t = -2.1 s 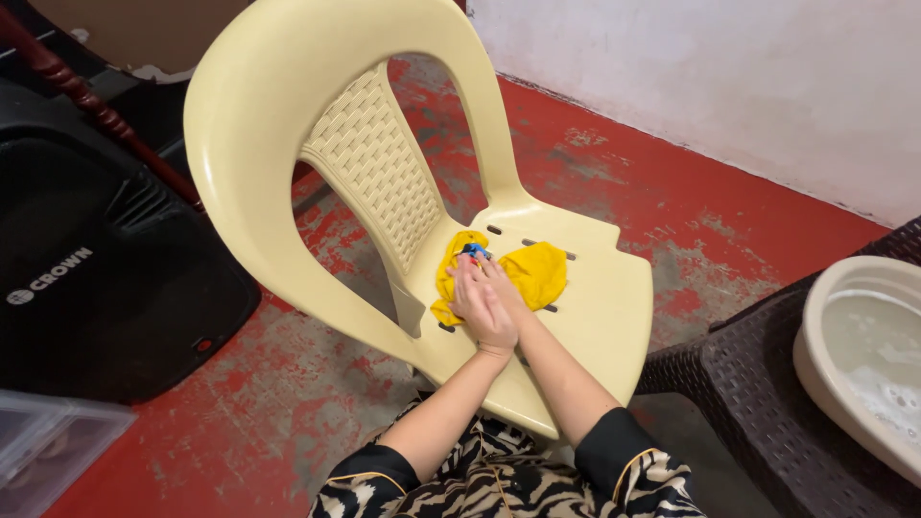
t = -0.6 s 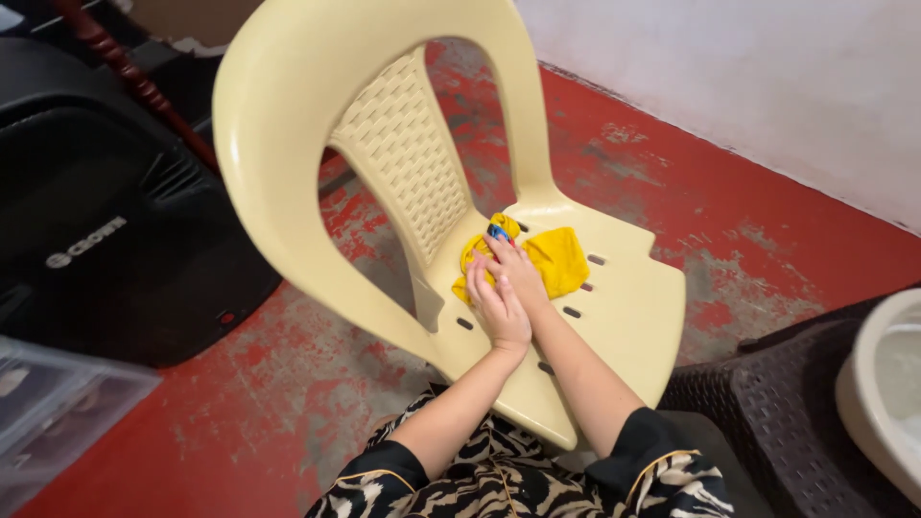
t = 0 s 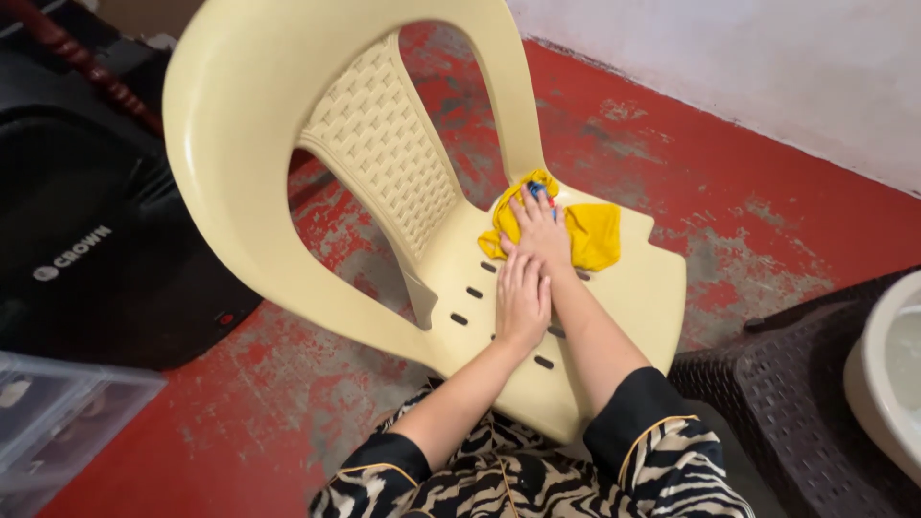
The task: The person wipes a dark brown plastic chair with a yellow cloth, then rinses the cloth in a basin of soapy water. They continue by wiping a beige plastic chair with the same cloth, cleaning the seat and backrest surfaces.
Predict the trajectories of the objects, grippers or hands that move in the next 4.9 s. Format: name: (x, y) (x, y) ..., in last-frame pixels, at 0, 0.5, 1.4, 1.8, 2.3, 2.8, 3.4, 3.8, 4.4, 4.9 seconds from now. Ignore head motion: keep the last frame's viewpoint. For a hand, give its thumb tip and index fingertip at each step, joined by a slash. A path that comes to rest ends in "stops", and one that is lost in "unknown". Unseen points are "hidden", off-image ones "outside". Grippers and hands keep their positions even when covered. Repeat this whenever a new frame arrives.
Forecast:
yellow cloth with blue print: (550, 229) (608, 240) (632, 333) (602, 364) (556, 384) (518, 336) (269, 139) (231, 6) outside (223, 9)
left hand: (545, 280)/(539, 259) (537, 270)/(535, 254) (544, 292)/(545, 272) (505, 315)/(508, 295) (471, 352)/(476, 337) (411, 347)/(415, 335) (191, 162)/(112, 111) (247, 68)/outside (236, 94)/outside (206, 77)/(137, 15)
right hand: (502, 235)/(513, 197) (555, 237)/(585, 202) (593, 333)/(625, 297) (551, 370)/(574, 330) (474, 393)/(483, 342) (482, 300)/(477, 294) (249, 132)/(262, 78) (220, 52)/outside outside (183, 52)/(164, 0)

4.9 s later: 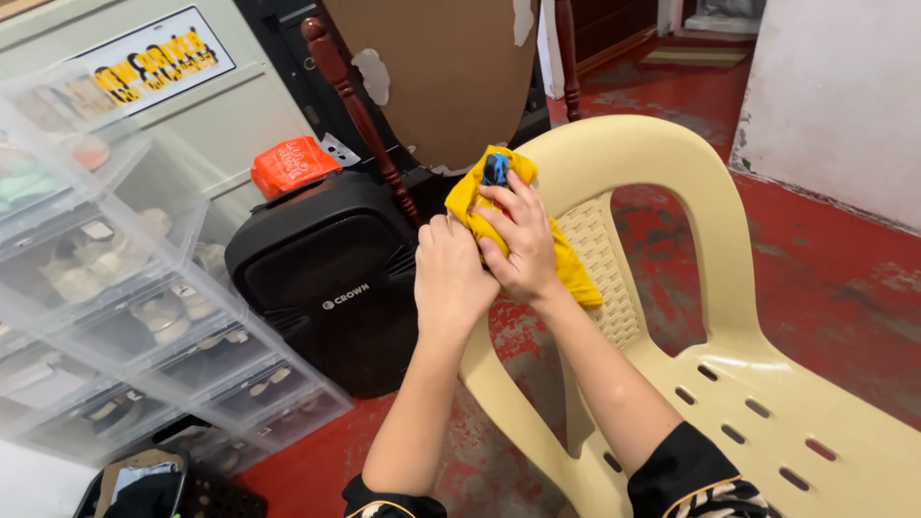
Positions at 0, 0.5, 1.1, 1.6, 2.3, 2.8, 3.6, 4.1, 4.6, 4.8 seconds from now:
yellow cloth with blue print: (511, 216) (581, 172) (562, 219) (550, 254) (600, 275) (608, 274) (600, 307) (609, 339) (591, 375) (596, 374)
left hand: (486, 253)/(462, 218) (508, 272)/(452, 199) (504, 276)/(451, 195) (498, 272)/(452, 193) (513, 254)/(462, 195) (532, 307)/(522, 292) (535, 314)/(535, 306) stops
right hand: (480, 240)/(479, 209) (539, 161)/(555, 138) (525, 221)/(556, 180) (512, 256)/(548, 217) (607, 230)/(615, 236) (607, 244)/(625, 242) (586, 301)/(615, 283) (603, 322)/(634, 313) (574, 357)/(601, 345) (577, 360)/(605, 348)

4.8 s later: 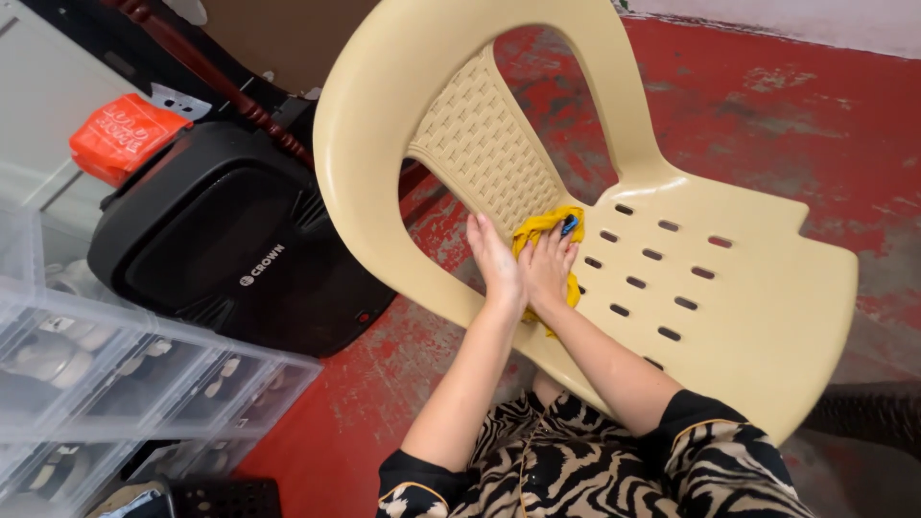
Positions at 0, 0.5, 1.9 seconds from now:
yellow cloth with blue print: (548, 252) (572, 216) (631, 358)
left hand: (478, 218)/(475, 213) (480, 216)/(473, 210) (592, 309)/(539, 273)
right hand: (528, 245)/(550, 225) (552, 203)/(579, 184) (575, 362)/(582, 318)

